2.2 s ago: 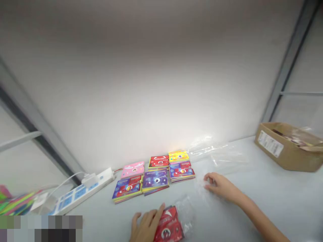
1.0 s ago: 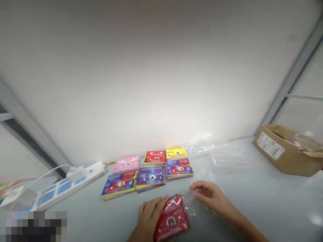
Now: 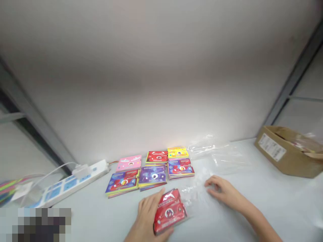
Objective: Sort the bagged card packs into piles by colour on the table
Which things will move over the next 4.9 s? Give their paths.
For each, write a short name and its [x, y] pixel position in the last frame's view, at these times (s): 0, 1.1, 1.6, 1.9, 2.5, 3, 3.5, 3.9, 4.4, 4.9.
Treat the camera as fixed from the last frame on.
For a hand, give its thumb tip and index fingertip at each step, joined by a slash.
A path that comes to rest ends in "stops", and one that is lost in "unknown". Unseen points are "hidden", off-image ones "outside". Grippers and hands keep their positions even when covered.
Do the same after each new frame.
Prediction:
bagged red card pack: [170, 211] [172, 215] [173, 216] stops
left hand: [165, 228]/[165, 191] [167, 237]/[169, 194] [169, 239]/[171, 195] [168, 239]/[169, 194] [167, 240]/[169, 193] outside/[169, 194] outside/[169, 194] stops
right hand: [211, 191]/[205, 187] [197, 193]/[195, 188] [199, 187]/[192, 179] [206, 189]/[203, 178] [207, 188]/[203, 187] [209, 194]/[207, 191] [209, 192]/[208, 193] [207, 194]/[202, 189] [205, 189]/[202, 187] [197, 199]/[191, 189]

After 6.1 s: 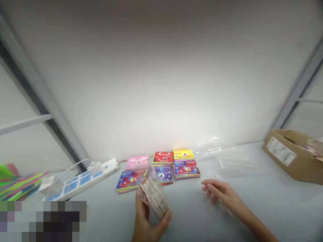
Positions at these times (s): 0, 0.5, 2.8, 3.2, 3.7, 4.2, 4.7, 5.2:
bagged red card pack: [153, 195] [183, 216] [245, 203] stops
clear plastic bag: [207, 146] [207, 146] [207, 146] [204, 147] [175, 200] [178, 208] [176, 216] [176, 206]
blue and red card pack: [187, 168] [187, 168] [187, 168] [187, 168] [187, 168] [187, 168] [188, 168] [201, 184]
left hand: [165, 208]/[143, 185] [177, 237]/[180, 198] [171, 217]/[176, 200] [171, 218]/[177, 201] [174, 225]/[160, 182] outside/[168, 191] outside/[168, 193] [167, 230]/[165, 186]
right hand: [208, 185]/[202, 185] [201, 192]/[189, 186] unknown

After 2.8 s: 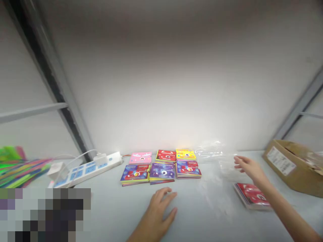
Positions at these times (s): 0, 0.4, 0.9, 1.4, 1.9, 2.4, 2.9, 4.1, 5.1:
clear plastic bag: [209, 148] [208, 148] [179, 194] [180, 203] [179, 210] [180, 200] [180, 203] [175, 199] [180, 191]
blue and red card pack: [188, 168] [188, 168] [188, 168] [188, 168] [190, 167] [205, 182] [176, 205] [174, 201] hidden
blue and red card pack: hidden hidden hidden hidden hidden [187, 168] [187, 168] [202, 174] [177, 190]
left hand: [173, 210]/[179, 195] [173, 211]/[179, 196] [176, 217]/[165, 176] [172, 237]/[172, 186] [169, 238]/[172, 188] [169, 222]/[169, 181] [174, 221]/[172, 184] [171, 223]/[170, 183] [170, 208]/[165, 178]

